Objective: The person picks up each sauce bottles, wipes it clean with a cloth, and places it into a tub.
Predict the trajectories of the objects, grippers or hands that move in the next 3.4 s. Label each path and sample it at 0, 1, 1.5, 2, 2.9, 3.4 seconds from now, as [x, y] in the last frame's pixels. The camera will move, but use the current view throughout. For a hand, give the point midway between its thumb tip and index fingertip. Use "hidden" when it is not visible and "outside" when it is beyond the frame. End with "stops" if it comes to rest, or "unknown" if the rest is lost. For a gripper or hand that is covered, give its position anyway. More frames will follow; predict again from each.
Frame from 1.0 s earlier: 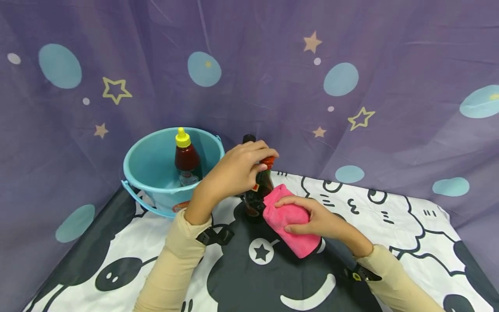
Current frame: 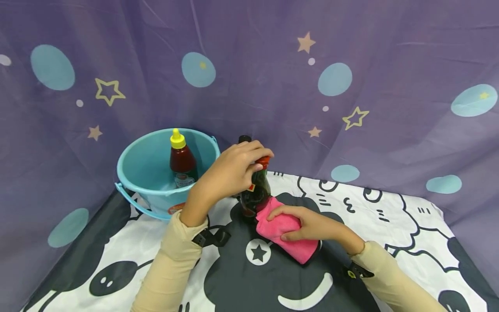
pink cloth: [285, 231] [284, 236] [291, 227] [300, 215] [308, 214] [310, 214]
dark green sauce bottle with red cap: [254, 192] [254, 193] [255, 195] [258, 196] [256, 203] [255, 183]
left hand: [263, 163] [263, 163] [263, 164] [264, 165] [262, 173] [259, 142]
right hand: [269, 231] [264, 232] [271, 222] [279, 208] [289, 206] [290, 206]

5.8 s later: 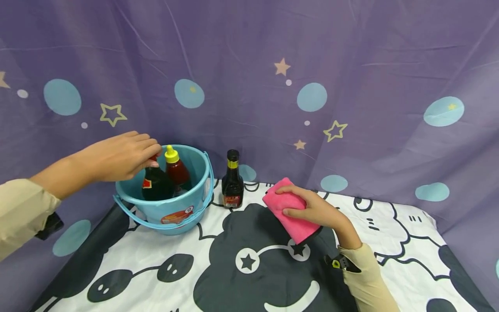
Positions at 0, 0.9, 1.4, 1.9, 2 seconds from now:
pink cloth: [291, 211] [287, 193] stops
dark green sauce bottle with red cap: [157, 184] [151, 185] [153, 181] [146, 173] [146, 173]
left hand: [151, 164] [143, 165] [145, 157] [221, 147] [231, 146]
right hand: [275, 204] [274, 188] stops

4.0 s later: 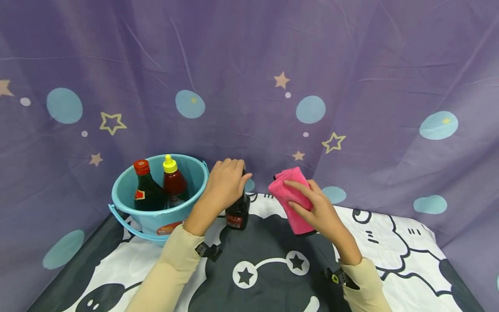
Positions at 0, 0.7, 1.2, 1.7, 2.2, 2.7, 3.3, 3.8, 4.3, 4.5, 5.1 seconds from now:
pink cloth: [294, 200] [292, 201] [291, 201] [294, 196] [289, 210] [274, 216] [272, 216] [271, 217] [272, 219] [272, 220] [272, 228]
small dark sauce bottle with black cap: [238, 208] [253, 223] [249, 223] [246, 223] [246, 222] [243, 225] stops
left hand: [241, 173] [259, 191] [257, 194] [255, 192] [252, 187] [249, 191] [250, 189] stops
right hand: [281, 195] [279, 195] [279, 196] [285, 190] [283, 197] [262, 204] [261, 208] [262, 212] [262, 212] [262, 212] [260, 219]

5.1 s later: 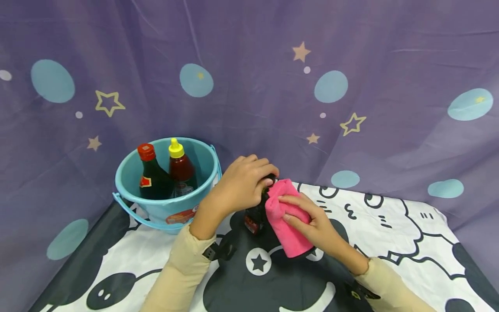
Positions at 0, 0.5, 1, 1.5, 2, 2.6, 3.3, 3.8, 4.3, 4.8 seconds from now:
pink cloth: [289, 218] [287, 230] [289, 232] [288, 234] [291, 239] [291, 250] [301, 245] [302, 206] [291, 218] [287, 229]
right hand: [277, 208] [271, 223] [273, 224] [274, 227] [275, 234] [272, 242] [282, 235] [288, 198] [274, 212] [271, 224]

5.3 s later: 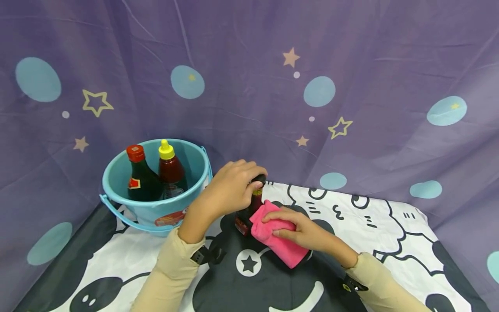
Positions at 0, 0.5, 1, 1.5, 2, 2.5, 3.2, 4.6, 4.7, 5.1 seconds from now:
pink cloth: [278, 233] [281, 239] [281, 246] [279, 246] [279, 247] [297, 222] [301, 195] [279, 214] [278, 219] [275, 224]
right hand: [262, 228] [265, 233] [262, 241] [260, 240] [260, 242] [279, 213] [294, 183] [266, 208] [265, 212] [262, 221]

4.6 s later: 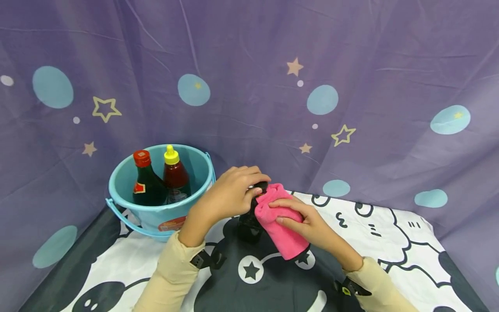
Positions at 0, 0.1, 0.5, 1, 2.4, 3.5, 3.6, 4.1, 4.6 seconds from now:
pink cloth: [281, 220] [281, 225] [278, 230] [279, 235] [288, 244] [291, 205] [290, 209] [283, 226] [284, 233]
right hand: [269, 214] [268, 218] [265, 227] [265, 232] [272, 242] [284, 201] [277, 205] [270, 222] [271, 230]

